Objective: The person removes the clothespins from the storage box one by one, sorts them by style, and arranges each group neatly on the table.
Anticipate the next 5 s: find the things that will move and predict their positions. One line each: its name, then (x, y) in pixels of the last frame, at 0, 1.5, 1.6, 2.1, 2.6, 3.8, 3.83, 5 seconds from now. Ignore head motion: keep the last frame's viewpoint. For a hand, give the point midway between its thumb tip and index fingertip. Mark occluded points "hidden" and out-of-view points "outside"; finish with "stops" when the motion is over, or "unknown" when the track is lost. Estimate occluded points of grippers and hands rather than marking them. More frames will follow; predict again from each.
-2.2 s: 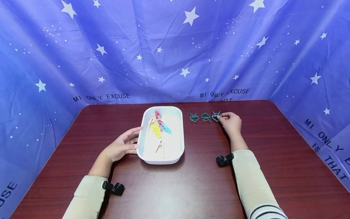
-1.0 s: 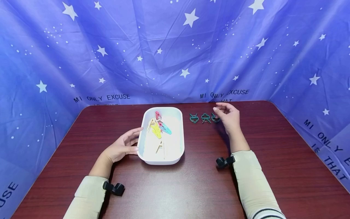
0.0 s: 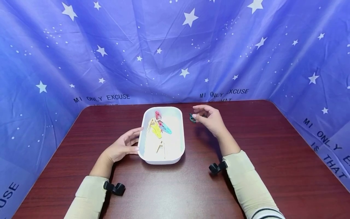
pink plastic clothespin: (158, 115) (158, 115) (158, 115) (158, 115) (156, 115) (158, 110) (158, 110) (178, 113)
right hand: (196, 112) (163, 105) (162, 106) (160, 112) (159, 114) (160, 110) (161, 110) (181, 110)

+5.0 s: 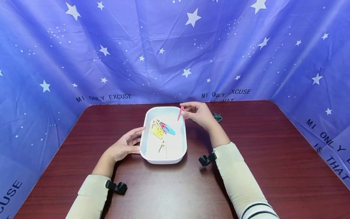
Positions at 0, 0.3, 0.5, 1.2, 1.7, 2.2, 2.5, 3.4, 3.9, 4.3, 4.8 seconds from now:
pink plastic clothespin: (180, 113) (188, 118) (190, 121) (197, 129) stops
right hand: (183, 110) (190, 114) (192, 117) (200, 126) (200, 126) (200, 127) (201, 127) (199, 119) (191, 117) (179, 113) (170, 112)

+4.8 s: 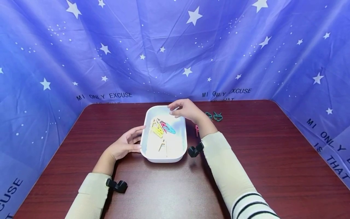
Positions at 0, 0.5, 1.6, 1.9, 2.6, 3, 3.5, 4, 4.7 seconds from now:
blue plastic clothespin: (170, 129) (170, 129) (170, 129) (170, 128) (168, 123) (171, 122) (180, 122) (189, 121) (199, 125)
right hand: (171, 111) (167, 118) (168, 128) (170, 127) (169, 119) (175, 118) (184, 118) (193, 115) (204, 119)

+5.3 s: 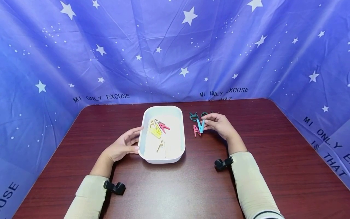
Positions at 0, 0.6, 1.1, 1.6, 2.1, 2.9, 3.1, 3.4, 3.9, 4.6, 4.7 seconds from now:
right hand: (206, 121) (208, 124) (209, 125) (209, 125) (209, 119) (201, 115) (197, 115) (188, 113) (172, 111) (163, 115) (164, 119)

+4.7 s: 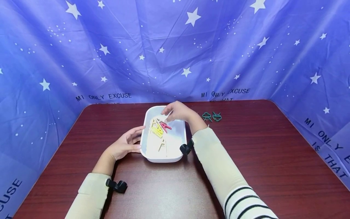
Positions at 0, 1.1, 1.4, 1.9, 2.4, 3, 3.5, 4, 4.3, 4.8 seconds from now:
pink plastic clothespin: (165, 127) (163, 126) (162, 127) (161, 126) (158, 119) (166, 115) (175, 116) (187, 119) (194, 121) (204, 124)
right hand: (166, 118) (164, 129) (164, 130) (164, 126) (160, 119) (168, 114) (177, 114) (189, 118) (196, 120) (206, 123)

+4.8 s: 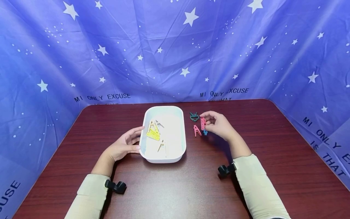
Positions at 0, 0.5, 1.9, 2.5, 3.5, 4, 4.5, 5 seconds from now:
pink plastic clothespin: (203, 124) (210, 128) (213, 130) (212, 132) (212, 132) (212, 132) hidden hidden
right hand: (205, 123) (213, 127) (216, 128) (215, 124) (199, 119) (185, 114) (173, 113) (162, 116)

